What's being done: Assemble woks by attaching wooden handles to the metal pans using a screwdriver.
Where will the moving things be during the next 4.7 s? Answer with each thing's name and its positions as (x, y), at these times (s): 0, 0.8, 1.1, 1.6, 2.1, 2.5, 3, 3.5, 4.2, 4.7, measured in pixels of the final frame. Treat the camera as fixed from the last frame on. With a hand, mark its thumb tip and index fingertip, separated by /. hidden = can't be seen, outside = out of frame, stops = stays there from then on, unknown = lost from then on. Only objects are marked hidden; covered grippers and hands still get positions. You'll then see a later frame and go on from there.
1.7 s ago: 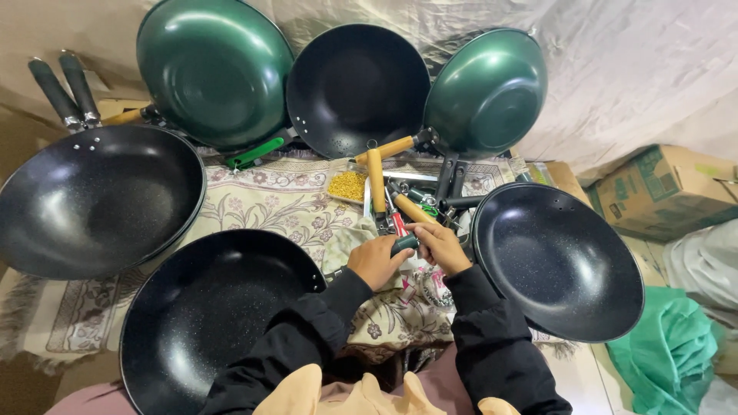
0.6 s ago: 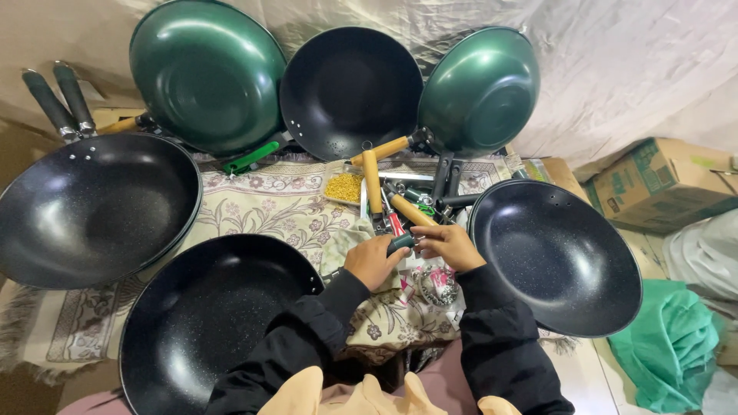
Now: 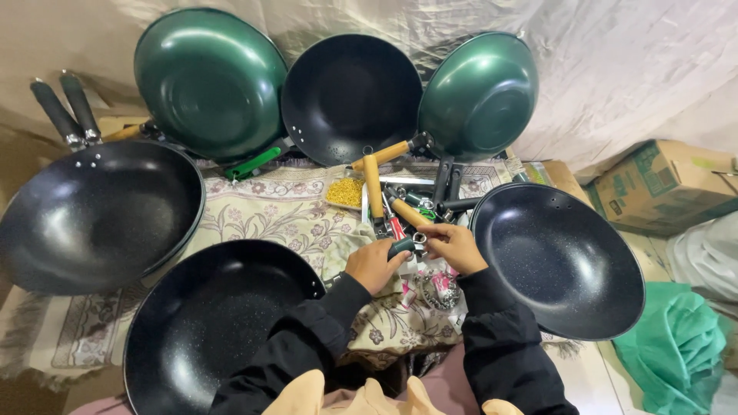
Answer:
right hand: (428, 243)/(421, 228) (421, 246)/(419, 231) (418, 243)/(417, 231) (418, 240)/(418, 231) (414, 240)/(408, 231) (415, 238)/(409, 229) (421, 224)/(418, 232) (416, 234)/(413, 224) (423, 225)/(421, 223) (422, 237)/(416, 223)

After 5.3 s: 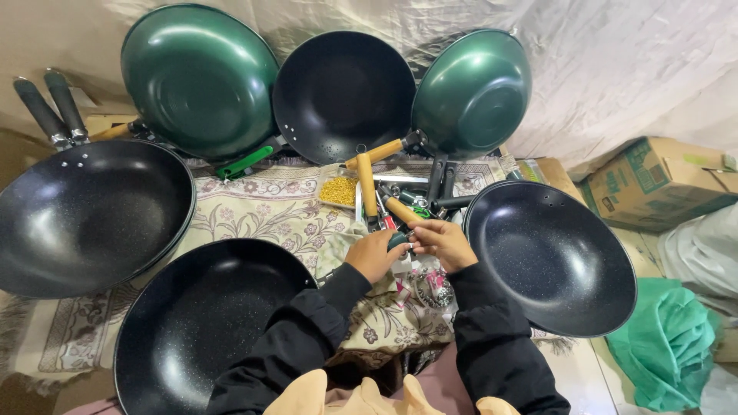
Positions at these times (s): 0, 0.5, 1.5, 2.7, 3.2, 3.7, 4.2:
right hand: (414, 230)/(409, 225) (418, 228)/(416, 223) (413, 248)/(409, 226) (420, 230)/(415, 221) (416, 236)/(412, 222) (409, 233)/(407, 219) (407, 239)/(405, 217)

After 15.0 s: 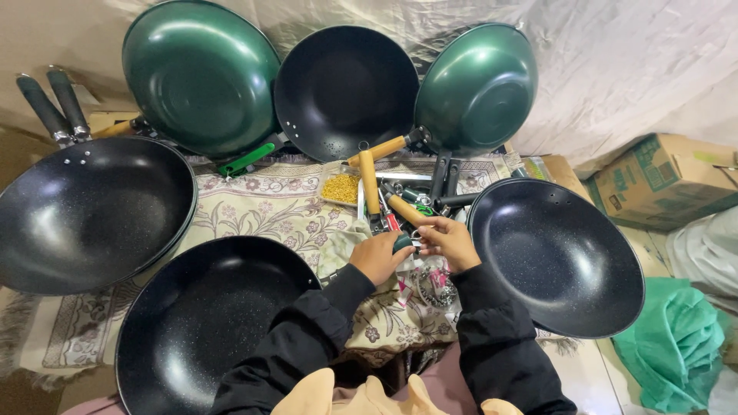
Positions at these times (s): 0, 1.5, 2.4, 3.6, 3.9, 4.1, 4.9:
right hand: (419, 230)/(419, 222) (414, 237)/(417, 228) (420, 233)/(420, 232) (416, 235)/(417, 227) (419, 232)/(420, 228) (413, 245)/(417, 229) (418, 236)/(420, 229)

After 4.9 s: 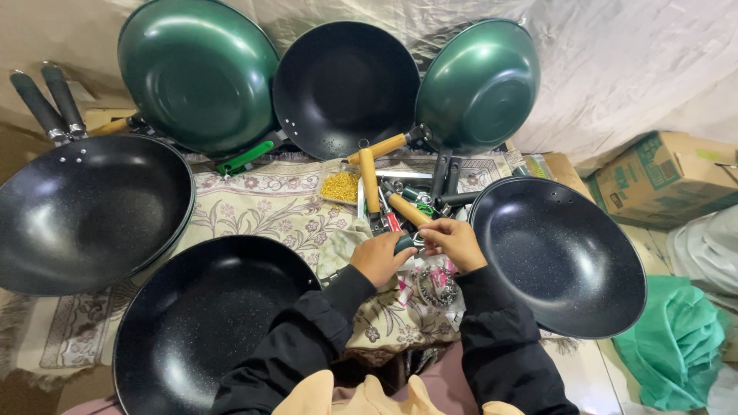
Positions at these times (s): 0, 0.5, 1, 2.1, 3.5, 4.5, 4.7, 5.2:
left hand: (415, 247)/(403, 237) (414, 247)/(403, 235) (415, 248)/(403, 236) (414, 247)/(404, 237) (413, 247)/(403, 236) (411, 244)/(402, 235) (410, 245)/(402, 234) (404, 246)/(389, 243)

